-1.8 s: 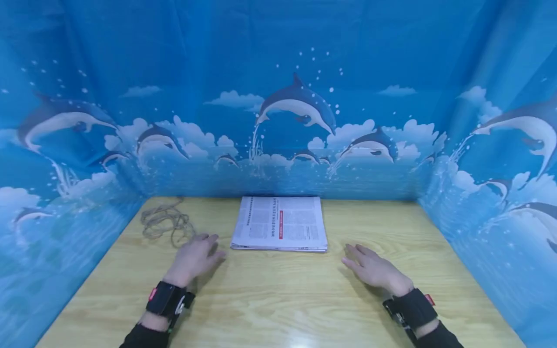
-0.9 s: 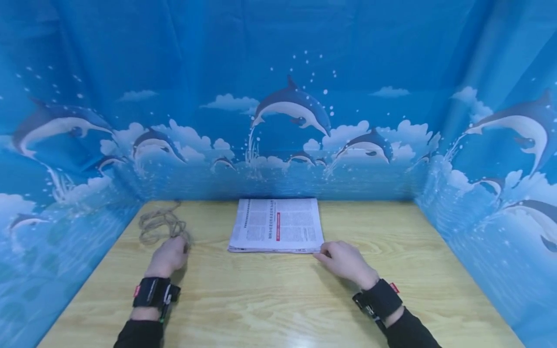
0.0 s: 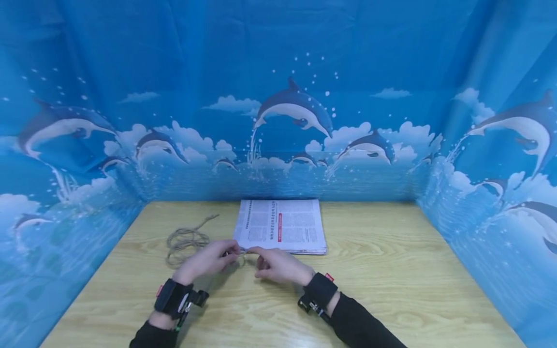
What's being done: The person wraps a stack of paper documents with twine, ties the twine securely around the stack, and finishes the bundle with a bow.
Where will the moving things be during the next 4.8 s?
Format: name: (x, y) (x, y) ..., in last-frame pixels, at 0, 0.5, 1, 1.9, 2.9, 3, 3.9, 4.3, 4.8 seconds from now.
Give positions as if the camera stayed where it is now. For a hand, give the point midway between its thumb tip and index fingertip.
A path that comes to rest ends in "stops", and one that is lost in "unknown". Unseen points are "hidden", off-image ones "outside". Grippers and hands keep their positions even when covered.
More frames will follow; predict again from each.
brown twine: (191, 246) (203, 242) (234, 236) (278, 218) (279, 267) (279, 264) stops
left hand: (237, 258) (238, 256) (215, 245) (187, 228) (193, 263) (189, 264) (202, 256) (200, 263) (172, 258)
right hand: (249, 263) (260, 261) (301, 228) (406, 212) (357, 262) (365, 262) (357, 262) (362, 263) (373, 268)

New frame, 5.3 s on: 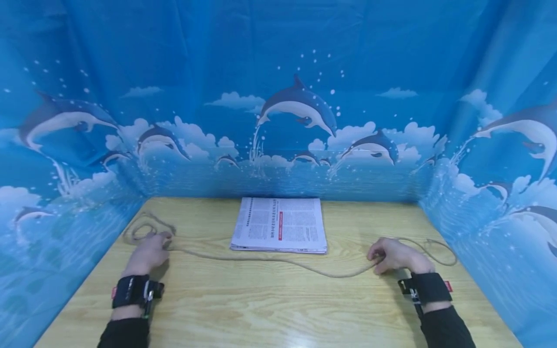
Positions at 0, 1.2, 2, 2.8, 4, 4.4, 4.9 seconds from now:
right hand: (371, 268) (368, 270) (346, 246) (319, 242) stops

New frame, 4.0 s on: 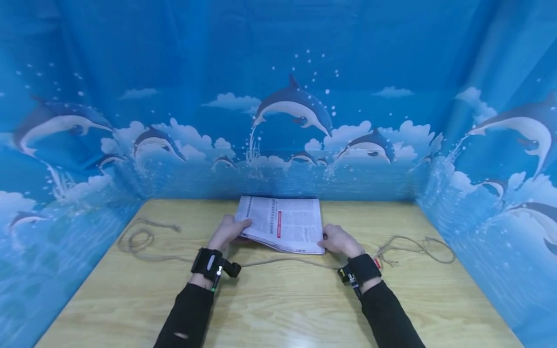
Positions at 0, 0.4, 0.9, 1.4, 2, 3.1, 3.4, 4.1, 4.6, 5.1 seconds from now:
stack of newspapers: (279, 223) (279, 222) (277, 225) (275, 225) (274, 219) (285, 238) (286, 238) (283, 240) (285, 250) (285, 250)
left hand: (246, 221) (240, 222) (240, 226) (239, 227) (235, 223) (238, 228) (242, 224) (251, 224) (256, 227) (258, 230)
right hand: (319, 244) (319, 245) (318, 245) (317, 242) (315, 238) (328, 223) (325, 232) (321, 232) (311, 246) (312, 250)

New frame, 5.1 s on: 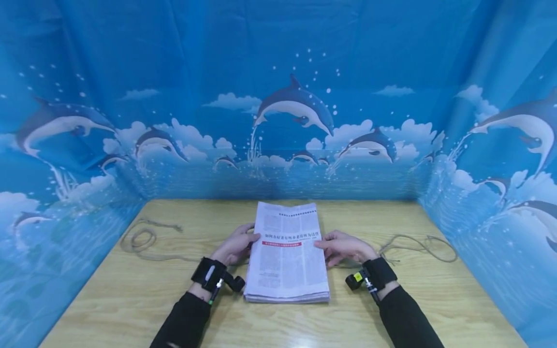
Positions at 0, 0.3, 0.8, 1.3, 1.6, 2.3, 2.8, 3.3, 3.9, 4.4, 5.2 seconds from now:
brown twine: (282, 259) (282, 259) (282, 259) (282, 258) (286, 253) (287, 241) (288, 239) (287, 237) (286, 239) (286, 238) (282, 219)
left hand: (259, 229) (258, 233) (251, 257) (246, 261) (252, 255) (253, 243) (253, 243) (253, 242) (242, 245) (236, 228) (277, 210)
right hand: (313, 250) (315, 248) (325, 263) (326, 258) (324, 255) (324, 245) (322, 239) (322, 240) (330, 241) (333, 224) (294, 212)

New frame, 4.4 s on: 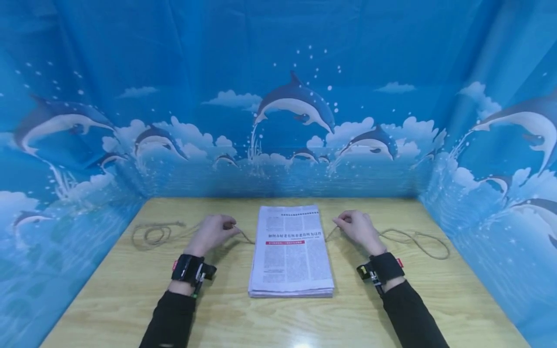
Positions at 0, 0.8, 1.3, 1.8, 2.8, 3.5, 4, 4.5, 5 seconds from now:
brown twine: (289, 240) (288, 219) (284, 216) (285, 213) (284, 212) (278, 214) (274, 218) (275, 221) (284, 228)
left hand: (237, 227) (278, 209) (283, 214) (283, 210) (280, 218) (265, 210) (236, 207) (204, 199) (194, 196)
right hand: (333, 222) (295, 210) (279, 217) (285, 216) (287, 214) (298, 211) (305, 208) (321, 201) (370, 184)

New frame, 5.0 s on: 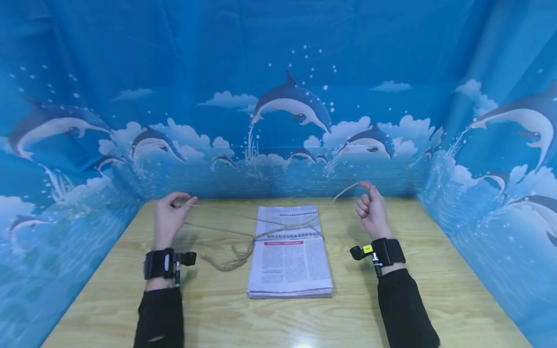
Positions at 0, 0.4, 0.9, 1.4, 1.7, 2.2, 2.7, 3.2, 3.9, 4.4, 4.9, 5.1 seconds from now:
left hand: (191, 197) (175, 196) (195, 222) (224, 235) (234, 243) (218, 233) (194, 237) (193, 238) (228, 228) (256, 235) (264, 230) (262, 235)
right hand: (368, 183) (394, 183) (375, 195) (332, 216) (319, 241) (323, 232) (362, 220) (380, 233) (364, 221) (320, 238) (313, 230) (319, 232)

